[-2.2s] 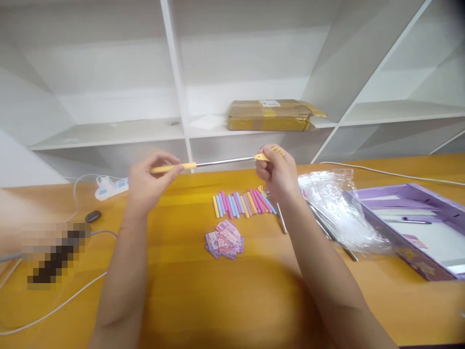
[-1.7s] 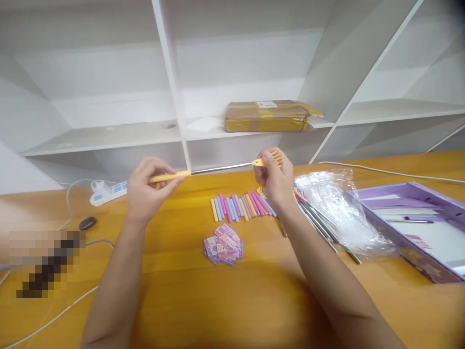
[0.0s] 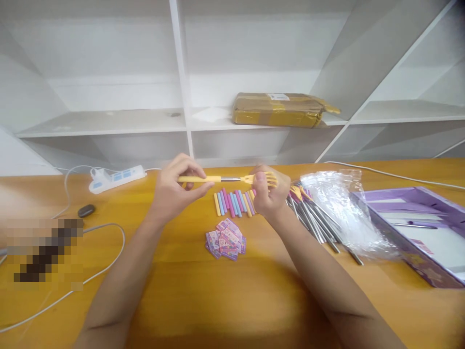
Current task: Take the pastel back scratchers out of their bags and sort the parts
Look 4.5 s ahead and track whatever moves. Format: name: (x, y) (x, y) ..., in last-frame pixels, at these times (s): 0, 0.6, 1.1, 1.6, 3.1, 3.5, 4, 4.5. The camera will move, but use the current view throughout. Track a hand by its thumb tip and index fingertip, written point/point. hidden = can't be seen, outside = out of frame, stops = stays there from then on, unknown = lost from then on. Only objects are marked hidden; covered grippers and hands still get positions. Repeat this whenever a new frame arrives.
yellow telescopic back scratcher: (227, 179) (230, 184) (232, 192) (232, 179) (245, 160) (221, 192) (223, 192) (221, 188)
left hand: (213, 182)/(203, 180) (223, 190)/(215, 201) (229, 197)/(226, 199) (214, 180)/(205, 191) (151, 177)/(156, 183) (203, 197)/(206, 203) (207, 198)/(207, 203) (200, 194)/(202, 201)
right hand: (257, 174)/(253, 189) (244, 163)/(247, 182) (237, 168)/(222, 182) (276, 144)/(250, 170) (343, 126)/(326, 125) (240, 172)/(222, 168) (244, 169)/(234, 183) (241, 164)/(236, 180)

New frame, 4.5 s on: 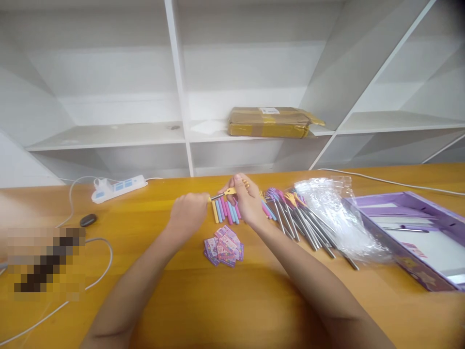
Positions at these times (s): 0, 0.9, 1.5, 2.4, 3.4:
yellow telescopic back scratcher: (218, 196) (253, 169) (246, 166) (236, 167) (211, 191)
left hand: (198, 202)/(200, 208) (140, 182)/(142, 189) (128, 181)/(131, 186) (137, 187)/(137, 194) (207, 196)/(197, 201)
right hand: (235, 174)/(232, 188) (361, 142)/(366, 154) (359, 148)/(357, 150) (330, 145)/(330, 145) (230, 178)/(219, 191)

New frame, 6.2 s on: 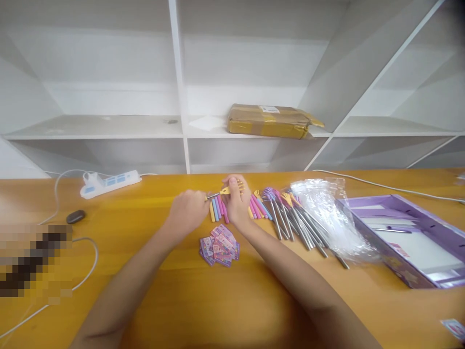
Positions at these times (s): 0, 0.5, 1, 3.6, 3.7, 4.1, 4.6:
yellow telescopic back scratcher: (211, 196) (201, 190) (196, 191) (191, 194) (188, 189) (215, 181) (217, 183)
clear plastic bag: hidden hidden hidden hidden hidden (242, 164) (233, 167)
left hand: (207, 196)/(199, 206) (198, 193)/(194, 205) (192, 195)/(189, 202) (190, 198)/(188, 197) (190, 195)/(188, 189) (230, 202)/(229, 193) (235, 205)/(231, 209)
right hand: (233, 177)/(226, 185) (215, 181)/(212, 176) (210, 206)/(214, 212) unknown

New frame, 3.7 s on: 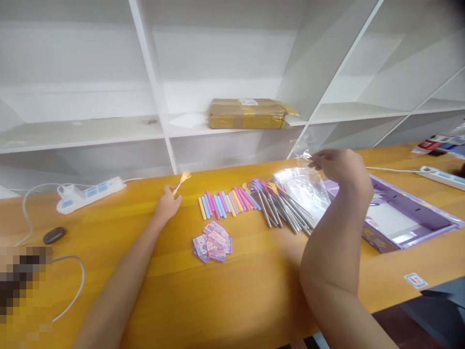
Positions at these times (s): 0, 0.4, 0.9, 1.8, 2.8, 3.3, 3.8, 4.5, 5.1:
yellow telescopic back scratcher: (176, 190) (200, 180) (202, 182) (220, 195) (215, 193) (214, 195) (188, 190) (183, 185) (174, 180)
clear plastic bag: hidden (223, 160) (216, 164) (159, 177) (167, 172) (180, 179) (150, 165) (155, 160) (138, 158)
left hand: (179, 196)/(176, 190) (217, 199)/(216, 190) (221, 201)/(219, 206) (141, 160)/(143, 164) (167, 170)/(167, 172) (199, 189)/(193, 181) (169, 172)/(163, 171) (201, 188)/(198, 191) (200, 185)/(197, 189)

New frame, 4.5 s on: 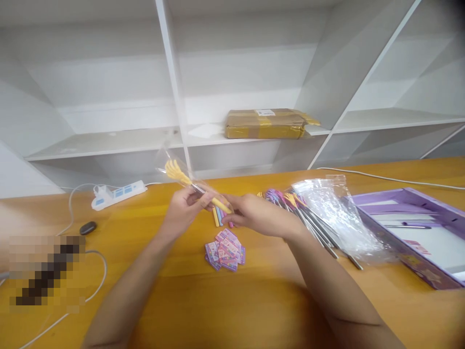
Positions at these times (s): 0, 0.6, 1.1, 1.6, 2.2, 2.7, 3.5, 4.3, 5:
yellow telescopic back scratcher: (199, 190) (191, 186) (183, 180) (178, 173) (200, 179) (195, 177) (208, 265) (224, 315) (228, 326)
clear plastic bag: (177, 167) (163, 164) (172, 168) (177, 171) (192, 170) (184, 159) (203, 253) (218, 279) (224, 302)
left hand: (215, 194)/(212, 196) (215, 191)/(212, 195) (220, 197)/(216, 204) (207, 187)/(200, 184) (212, 195)/(216, 200) (223, 211)/(221, 197) (218, 308)/(217, 307) (213, 299)/(214, 298) (214, 255)/(214, 253)
right hand: (225, 219)/(220, 209) (226, 212)/(229, 216) (219, 205)/(230, 203) (221, 216)/(218, 188) (222, 203)/(222, 205) (222, 201)/(223, 192) (220, 303)/(226, 317) (218, 312)/(225, 317) (232, 252)/(237, 244)

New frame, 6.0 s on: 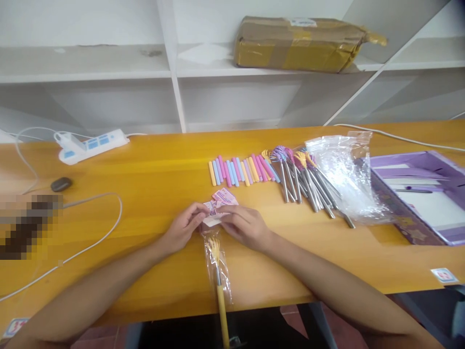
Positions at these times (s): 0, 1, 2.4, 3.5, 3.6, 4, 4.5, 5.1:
pink label card: (215, 219) (225, 209) (221, 210) (220, 224) (220, 225) (221, 224) (218, 227) (219, 230)
left hand: (204, 213)/(209, 214) (213, 235)/(224, 213) (194, 215)/(215, 204) (198, 217)/(221, 207) (199, 218)/(222, 208) (199, 218)/(223, 208) (211, 230)/(222, 219) (216, 232)/(221, 231)
right hand: (223, 223)/(221, 223) (234, 208)/(235, 208) (231, 210)/(226, 205) (231, 219)/(221, 216) (230, 220)/(220, 217) (229, 215)/(226, 205) (226, 231)/(221, 230) (216, 234)/(217, 221)

